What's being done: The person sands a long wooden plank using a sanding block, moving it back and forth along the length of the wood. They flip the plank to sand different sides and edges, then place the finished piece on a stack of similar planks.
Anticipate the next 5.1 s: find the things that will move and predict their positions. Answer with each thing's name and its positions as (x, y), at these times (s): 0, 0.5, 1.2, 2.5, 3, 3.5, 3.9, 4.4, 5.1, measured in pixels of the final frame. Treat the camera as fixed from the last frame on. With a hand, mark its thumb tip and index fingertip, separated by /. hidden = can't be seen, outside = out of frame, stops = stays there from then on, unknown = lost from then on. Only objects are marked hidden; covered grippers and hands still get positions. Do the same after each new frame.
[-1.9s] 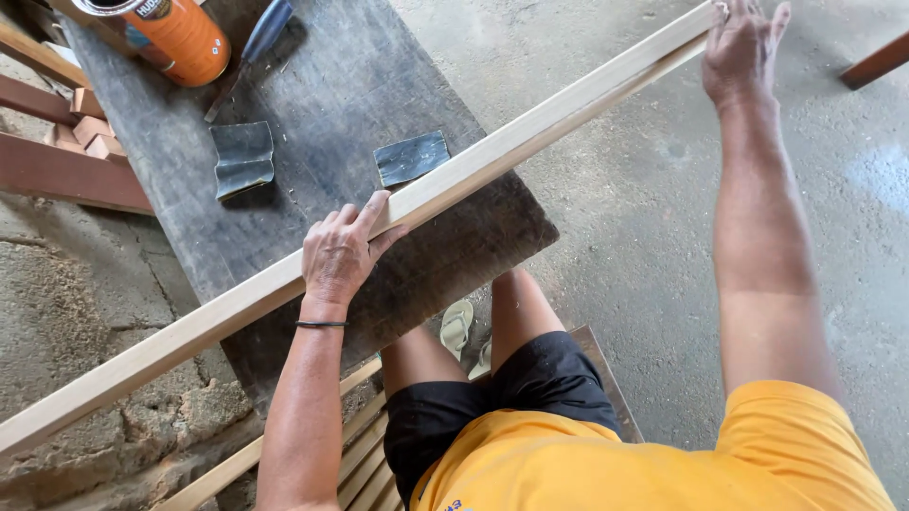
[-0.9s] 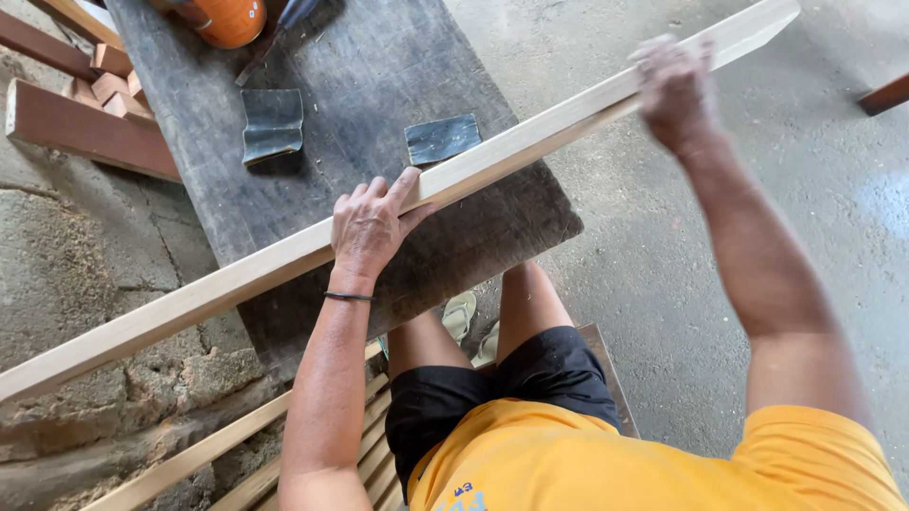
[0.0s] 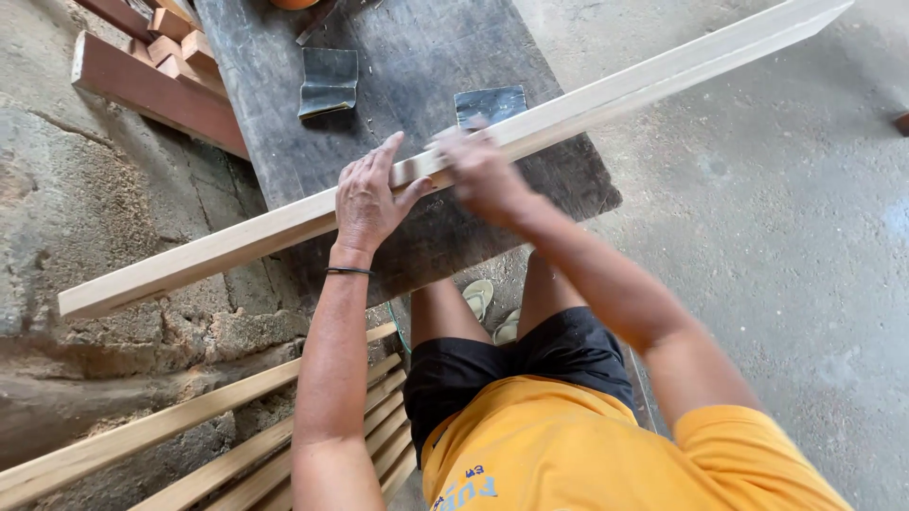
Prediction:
long pale wooden plank: (452, 160) (461, 160) (477, 154) stops
small worn purple-white sandpaper: (438, 146) (423, 143) (290, 205) hidden hidden hidden hidden hidden (170, 259)
left hand: (424, 184)/(400, 136) (409, 148)/(412, 117) (318, 232)/(301, 202) (181, 275)/(167, 246) (179, 282)/(160, 256) (124, 288)/(97, 274) (104, 292)/(79, 281) (310, 221)/(277, 202) (208, 264)/(163, 262)
right hand: (451, 164)/(437, 152) (406, 132)/(403, 139) (482, 132)/(481, 123) stops

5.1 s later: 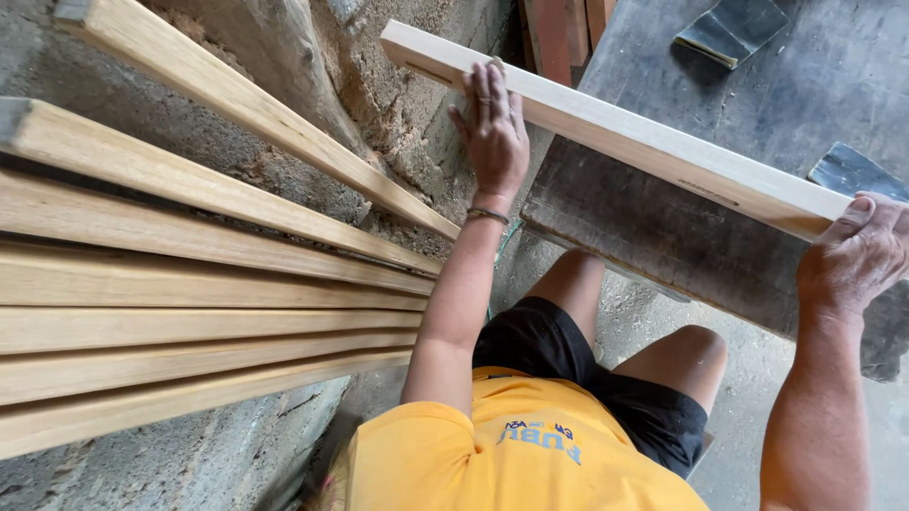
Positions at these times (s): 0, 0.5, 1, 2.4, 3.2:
small worn purple-white sandpaper: (494, 67) (475, 60) hidden hidden hidden
left hand: (512, 96)/(487, 65) (492, 82)/(466, 55) (510, 109)/(526, 77) (595, 136)/(594, 99) (645, 143)/(661, 110)

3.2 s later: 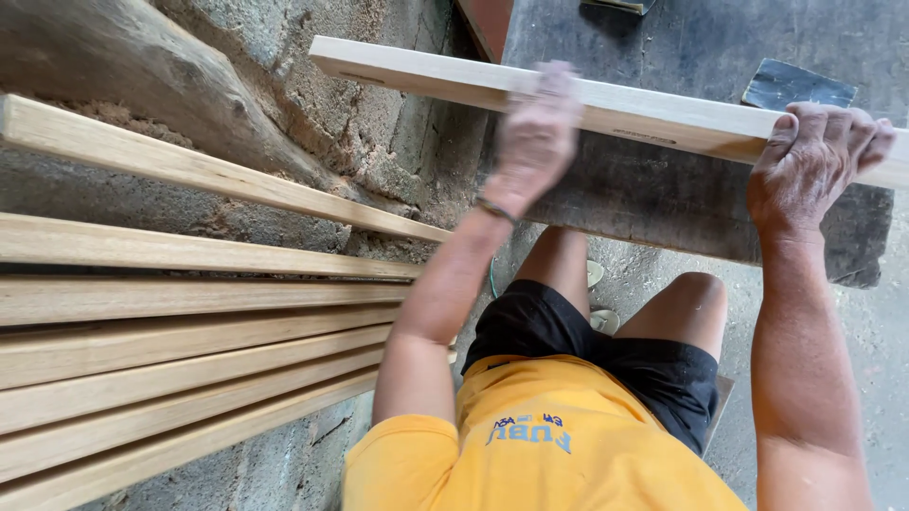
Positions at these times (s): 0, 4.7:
long pale wooden plank: (760, 136) (739, 137)
left hand: (566, 107)/(571, 72) (623, 134)/(623, 96)
right hand: (791, 119)/(789, 116) outside

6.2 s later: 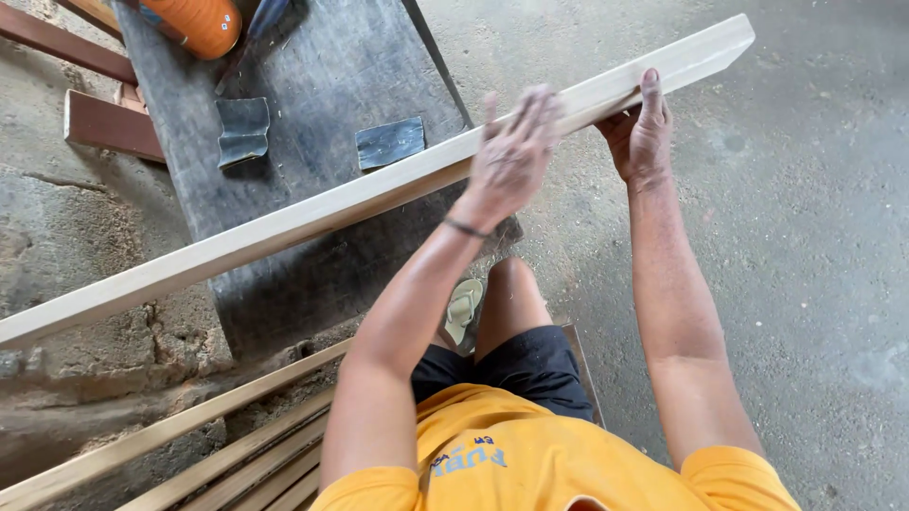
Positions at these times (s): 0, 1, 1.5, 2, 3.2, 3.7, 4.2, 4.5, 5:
long pale wooden plank: (391, 187) (385, 185) (357, 201) (278, 240) (318, 246) (326, 240) stops
small worn purple-white sandpaper: hidden (378, 79) (342, 104) stops
dark creased sandpaper sheet: (243, 131) (243, 131) (232, 134) (289, 223) (359, 217) (471, 148) (662, 50) (676, 48) (515, 111)
left hand: (545, 139)/(558, 101) (344, 101)/(343, 83) (239, 143)/(245, 143) (272, 239)/(249, 197) (318, 271)/(277, 263) stops
right hand: (653, 74)/(628, 70) (428, 142)/(430, 143) (345, 165)/(345, 155) (256, 209)/(245, 200) (375, 263)/(342, 222) (488, 191)/(462, 144) (629, 79)/(610, 68) (667, 58)/(650, 65) (516, 121)/(497, 126)

